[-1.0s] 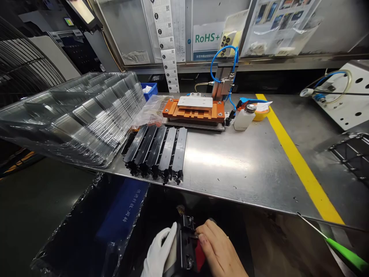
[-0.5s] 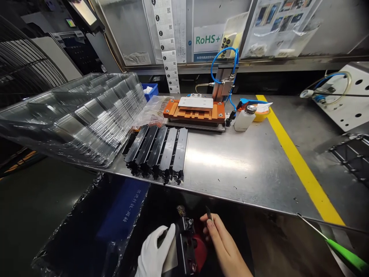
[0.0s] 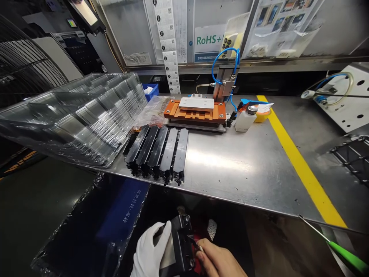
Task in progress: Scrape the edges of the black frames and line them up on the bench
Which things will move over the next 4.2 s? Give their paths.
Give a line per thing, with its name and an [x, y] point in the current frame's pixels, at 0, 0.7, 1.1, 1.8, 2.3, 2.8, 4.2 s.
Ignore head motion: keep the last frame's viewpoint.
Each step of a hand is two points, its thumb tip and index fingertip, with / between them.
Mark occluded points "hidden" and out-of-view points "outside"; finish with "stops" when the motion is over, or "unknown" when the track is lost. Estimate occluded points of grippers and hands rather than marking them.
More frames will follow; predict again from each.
black plastic frame with grey panel: [173, 250] [166, 242] [152, 239] stops
metal scraping knife: [199, 249] [201, 239] [193, 250] [206, 237] [210, 234] [206, 232] [198, 254]
left hand: [164, 253]/[166, 221] [157, 249]/[166, 217] [148, 239]/[171, 217] [149, 246]/[175, 219] [146, 249]/[176, 222] [147, 254]/[178, 232] [145, 250]/[174, 218]
right hand: [196, 254]/[202, 267] [198, 244]/[197, 256] [188, 244]/[185, 261] [198, 243]/[190, 232] [203, 236]/[194, 223] [202, 237]/[191, 226] [190, 243]/[189, 266]

